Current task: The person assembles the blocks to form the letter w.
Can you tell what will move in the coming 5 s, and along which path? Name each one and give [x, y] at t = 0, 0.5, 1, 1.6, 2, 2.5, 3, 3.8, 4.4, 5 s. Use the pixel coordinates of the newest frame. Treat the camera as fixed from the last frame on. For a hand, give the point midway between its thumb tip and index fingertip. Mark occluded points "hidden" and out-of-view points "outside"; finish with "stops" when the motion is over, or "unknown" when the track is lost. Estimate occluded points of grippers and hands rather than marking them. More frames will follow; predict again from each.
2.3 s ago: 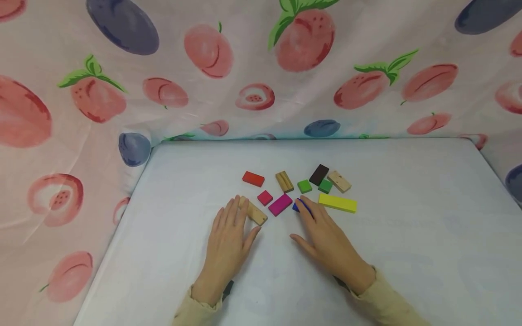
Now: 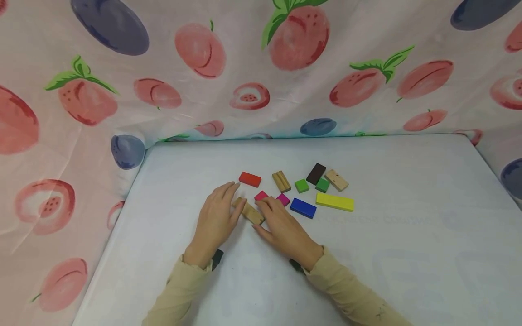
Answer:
left hand: [243, 193] [243, 186] [246, 180] [248, 176] [250, 176] [251, 177] [253, 178] [248, 178] stops

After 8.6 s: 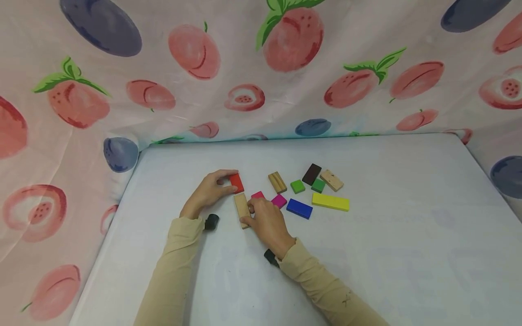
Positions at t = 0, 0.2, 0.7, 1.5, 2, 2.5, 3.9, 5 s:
right hand: [245, 215] [245, 214] [244, 212] [244, 212] [247, 210] [253, 205] [257, 199] [255, 198]

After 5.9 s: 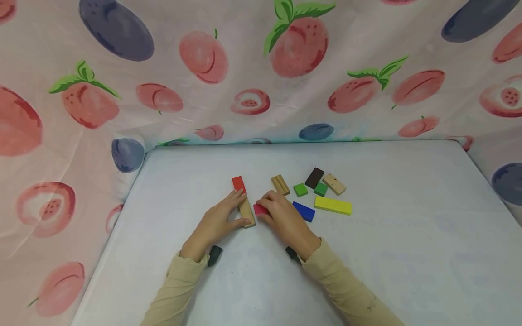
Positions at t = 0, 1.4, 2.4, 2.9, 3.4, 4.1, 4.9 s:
small pink square block: [260, 209] [260, 229] stops
right hand: [259, 211] [258, 231] [258, 231] [260, 223] [266, 216] [273, 210] [275, 211]

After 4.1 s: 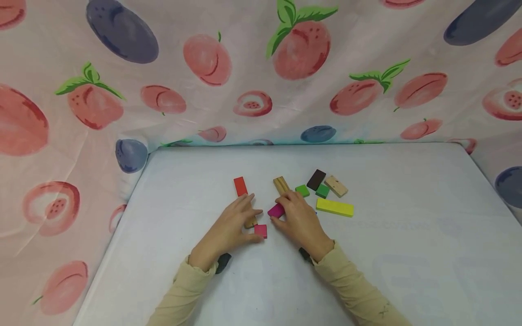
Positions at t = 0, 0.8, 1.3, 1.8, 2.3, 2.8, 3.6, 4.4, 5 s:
right hand: [275, 211] [277, 213] [276, 212] [273, 214] [269, 217] [270, 219] [270, 219] [276, 203] [278, 192]

